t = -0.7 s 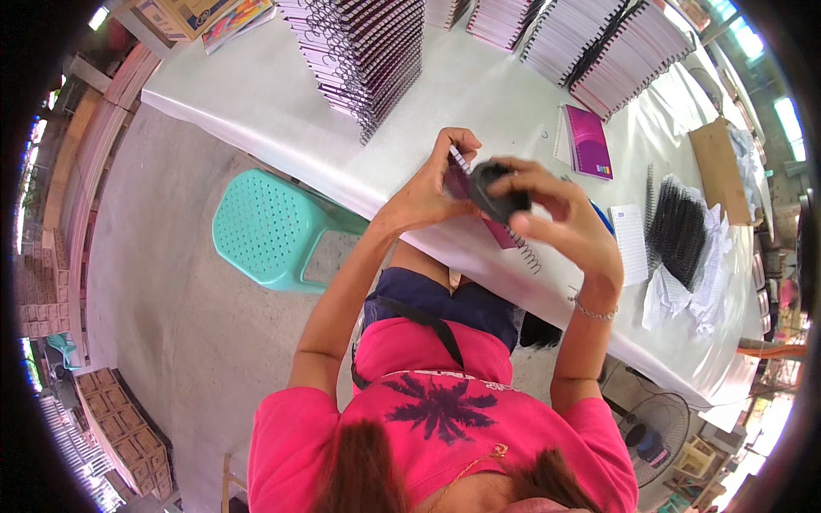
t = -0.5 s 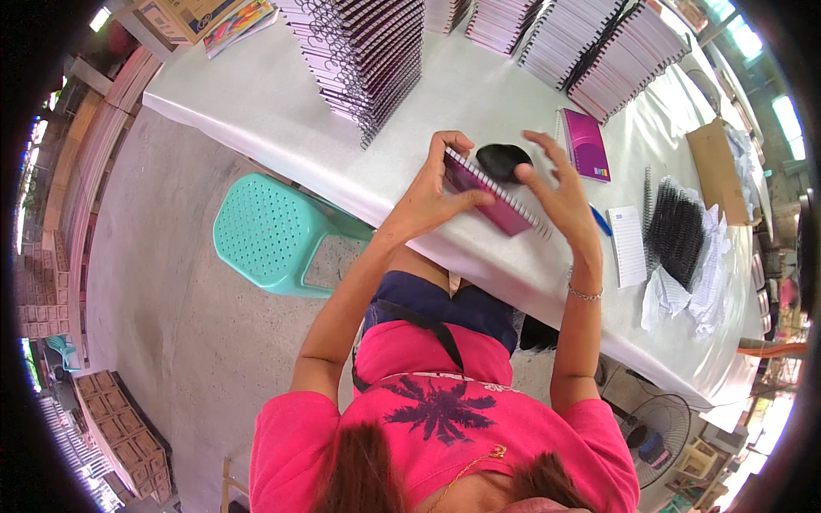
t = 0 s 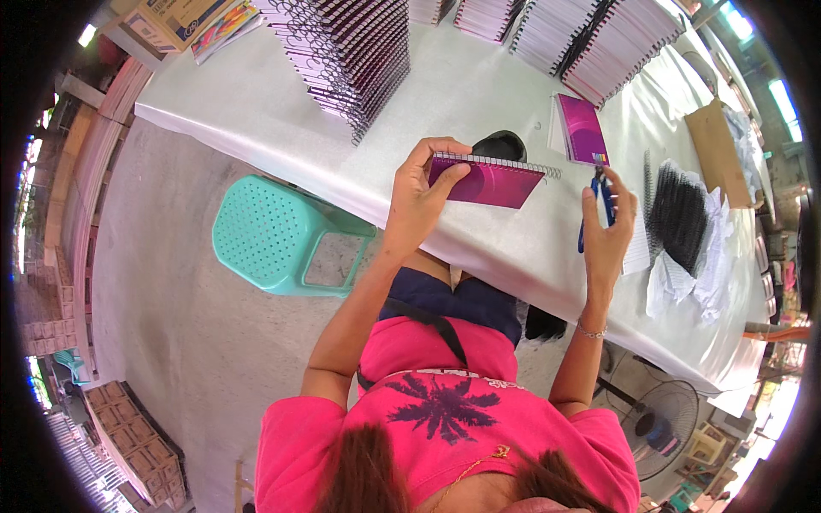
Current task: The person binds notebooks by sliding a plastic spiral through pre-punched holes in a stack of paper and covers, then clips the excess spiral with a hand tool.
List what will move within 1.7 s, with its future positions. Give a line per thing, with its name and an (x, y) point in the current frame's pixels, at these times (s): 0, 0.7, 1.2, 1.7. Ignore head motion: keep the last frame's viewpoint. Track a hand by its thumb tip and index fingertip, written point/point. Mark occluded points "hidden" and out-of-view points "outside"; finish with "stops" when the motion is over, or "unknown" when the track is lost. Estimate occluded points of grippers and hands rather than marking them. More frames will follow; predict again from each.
purple spiral-bound notebook: (488, 181) (494, 186) (501, 186) outside
blue-handled cutting pliers: (598, 203) (457, 218) (488, 247) (576, 193)
left hand: (469, 162)/(465, 148) (456, 180)/(470, 161) (441, 191)/(461, 168) outside
right hand: (585, 194)/(601, 171) (456, 230)/(465, 191) (475, 218)/(456, 203) (556, 200)/(563, 176)

